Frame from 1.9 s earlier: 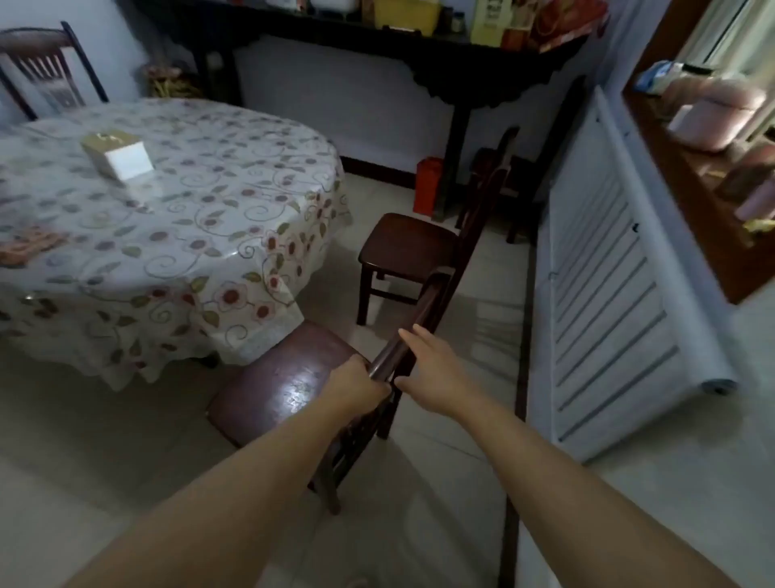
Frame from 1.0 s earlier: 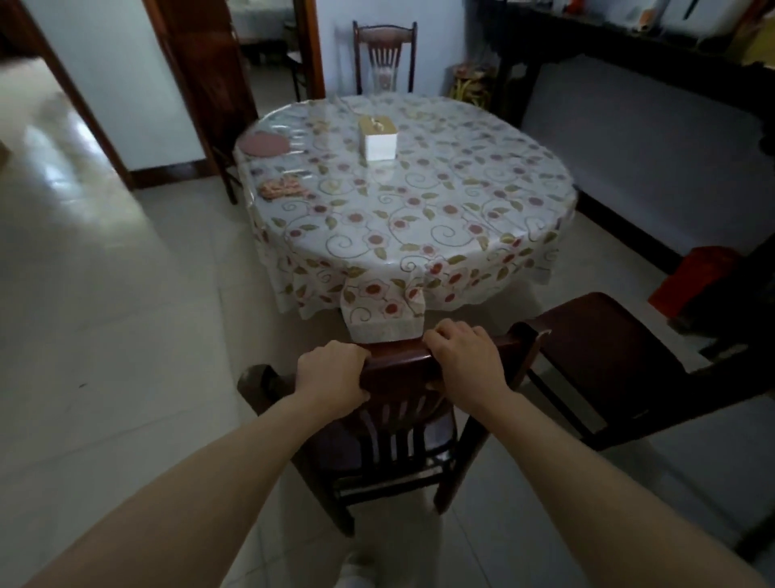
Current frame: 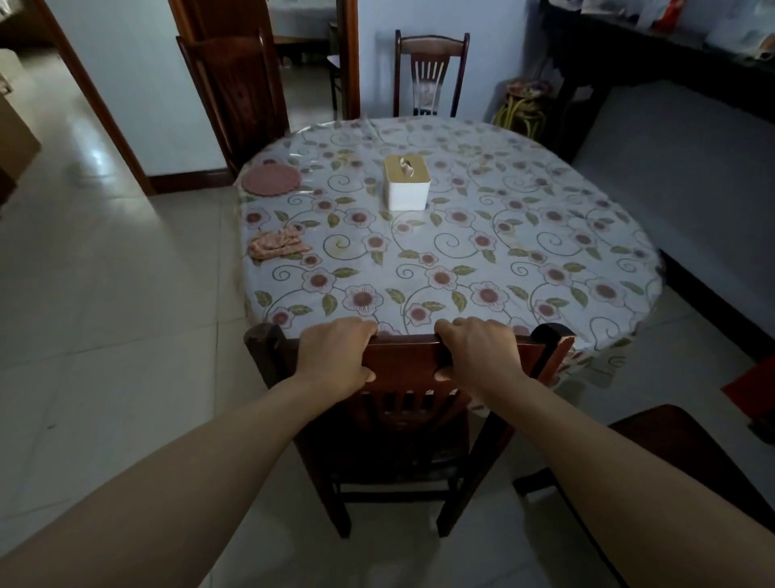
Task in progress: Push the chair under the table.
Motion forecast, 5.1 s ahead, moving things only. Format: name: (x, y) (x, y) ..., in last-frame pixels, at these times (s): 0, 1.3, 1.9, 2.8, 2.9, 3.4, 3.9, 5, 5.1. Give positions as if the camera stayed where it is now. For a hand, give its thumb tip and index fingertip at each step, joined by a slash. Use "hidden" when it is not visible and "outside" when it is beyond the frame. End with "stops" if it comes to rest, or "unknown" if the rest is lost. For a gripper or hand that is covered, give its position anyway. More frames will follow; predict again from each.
dark wooden chair: (402, 406) (444, 389) (455, 395) (531, 373) stops
dark wooden chair: (684, 461) (684, 461) (684, 461) (684, 461) (684, 461) (684, 461) outside outside outside
left hand: (379, 369)/(368, 341) (417, 398)/(415, 367) (452, 382)/(433, 333) outside outside outside outside outside outside
right hand: (429, 362)/(441, 326) (499, 377)/(488, 359) (496, 372)/(485, 326) outside outside outside outside outside outside

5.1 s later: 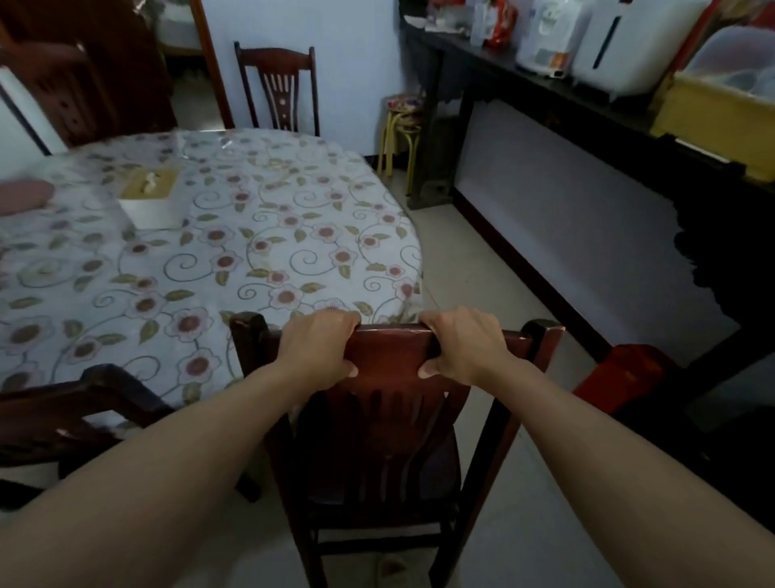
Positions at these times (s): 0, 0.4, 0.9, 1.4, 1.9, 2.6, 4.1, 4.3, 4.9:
dark wooden chair: (390, 424) (355, 379) (335, 380) (341, 397) (334, 377) (343, 374) hidden hidden hidden
left hand: (356, 364)/(351, 331) (314, 311)/(303, 283) (285, 373)/(284, 332) (286, 395)/(287, 363) (281, 368)/(285, 343) (319, 340)/(302, 307) (454, 118)/(432, 105) (442, 95)/(422, 83) (407, 55)/(390, 47)
right hand: (416, 365)/(426, 330) (369, 301)/(374, 270) (359, 349)/(355, 316) (361, 363)/(355, 340) (359, 345)/(357, 321) (356, 341)/(349, 289) (472, 128)/(470, 99) (459, 104)/(457, 75) (420, 57)/(413, 35)

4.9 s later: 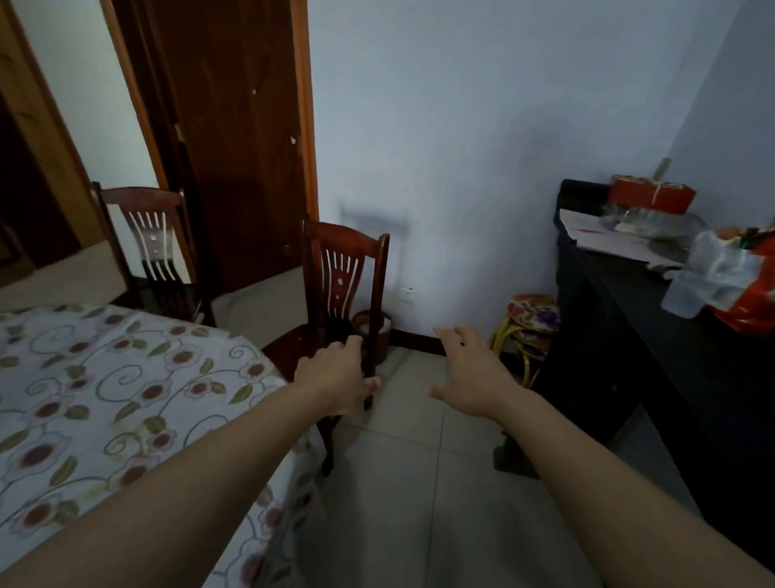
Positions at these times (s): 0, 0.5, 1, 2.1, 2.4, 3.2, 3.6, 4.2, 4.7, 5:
dark wooden chair with one label: (333, 309) (333, 309) (333, 309) (333, 309) (339, 293) (301, 313) (275, 330) (248, 358) (251, 364) (246, 364)
left hand: (381, 375)/(360, 336) (398, 256)/(381, 241) (392, 221)/(375, 211) (351, 221)/(334, 227) (359, 233)/(347, 235) (305, 246)/(296, 246) (281, 260)/(271, 261) (254, 279)/(247, 277) (272, 300)/(261, 290) (273, 302)/(258, 292)
right hand: (422, 382)/(436, 319) (422, 267)/(424, 235) (411, 222)/(407, 200) (347, 228)/(327, 219) (347, 230)/(328, 225) (287, 239)/(270, 232) (260, 253)/(250, 246) (235, 272)/(221, 271) (240, 287)/(235, 281) (237, 289)/(230, 283)

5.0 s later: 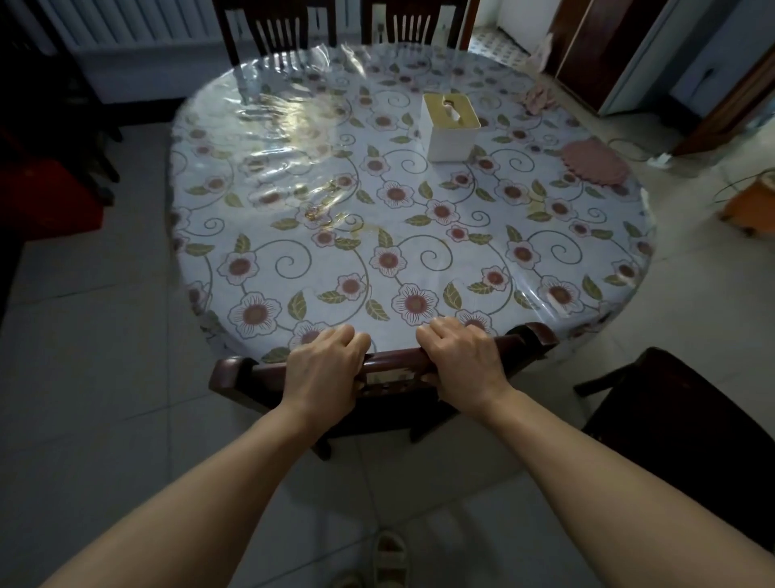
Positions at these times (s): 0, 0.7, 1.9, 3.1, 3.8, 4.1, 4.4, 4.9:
dark wooden chair with one label: (390, 390) (392, 388) (504, 380) stops
dark wooden chair with stickers: (690, 430) (690, 430) (690, 430) (690, 430) (690, 430) outside outside (726, 385)
left hand: (340, 398)/(352, 365) (345, 392)/(356, 359) (517, 408)/(524, 332) outside outside outside outside outside
right hand: (435, 381)/(429, 353) (437, 361)/(429, 347) (550, 427)/(574, 337) outside outside outside outside outside

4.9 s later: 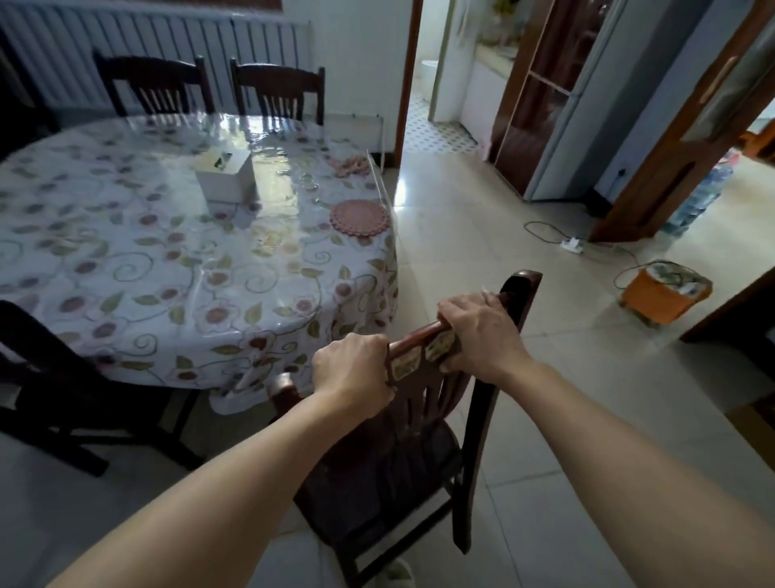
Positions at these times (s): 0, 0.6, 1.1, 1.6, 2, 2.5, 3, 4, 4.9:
dark wooden chair with stickers: (400, 436) (338, 363) (286, 358) (268, 386) (293, 375) (284, 368) (270, 350) (266, 331) (257, 331)
left hand: (390, 378)/(386, 351) (292, 283)/(285, 263) (229, 304)/(225, 286) (190, 375)/(199, 344) (217, 359)/(226, 331) (219, 354)/(222, 327) (206, 331)/(212, 312) (224, 311)/(223, 293) (284, 277)/(270, 231)
right hand: (439, 366)/(440, 316) (337, 276)/(341, 241) (278, 300)/(279, 276) (272, 366)/(265, 335) (294, 330)/(282, 315) (309, 346)/(292, 321) (293, 330)/(278, 308) (285, 309)/(273, 279) (305, 286)/(307, 226)

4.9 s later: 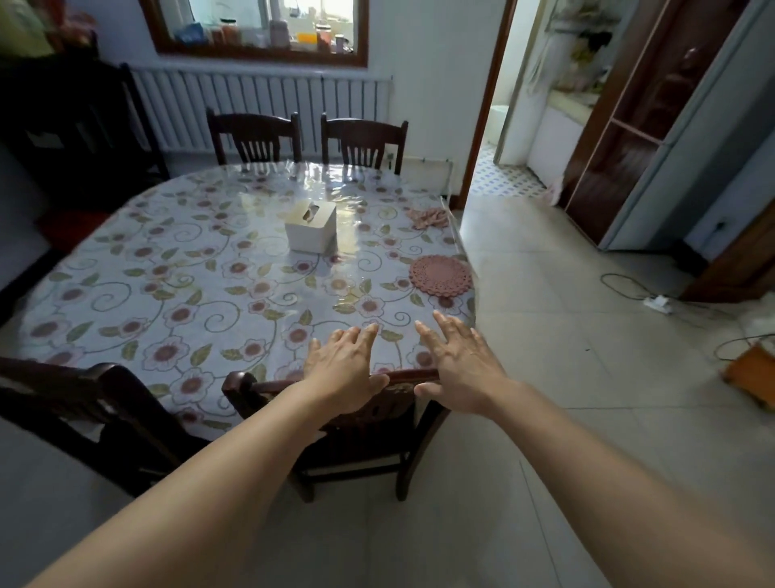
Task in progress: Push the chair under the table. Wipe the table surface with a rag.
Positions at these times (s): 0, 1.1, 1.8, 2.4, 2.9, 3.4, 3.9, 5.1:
pink rag: (427, 218) (427, 218) (427, 218) (424, 215) (410, 179) (413, 178) (390, 212) (369, 205)
left hand: (390, 370)/(376, 314) (526, 219)/(507, 193) (459, 193)/(435, 182) (430, 204)/(412, 196) (410, 169)/(407, 174) (407, 172)/(408, 172) (390, 209)/(376, 210) (370, 233)/(361, 236)
right hand: (411, 382)/(416, 312) (537, 227)/(529, 193) (471, 194)/(454, 187) (436, 213)/(430, 215) (407, 164)/(402, 163) (392, 159)/(384, 161) (381, 201)/(368, 198) (362, 197)/(347, 195)

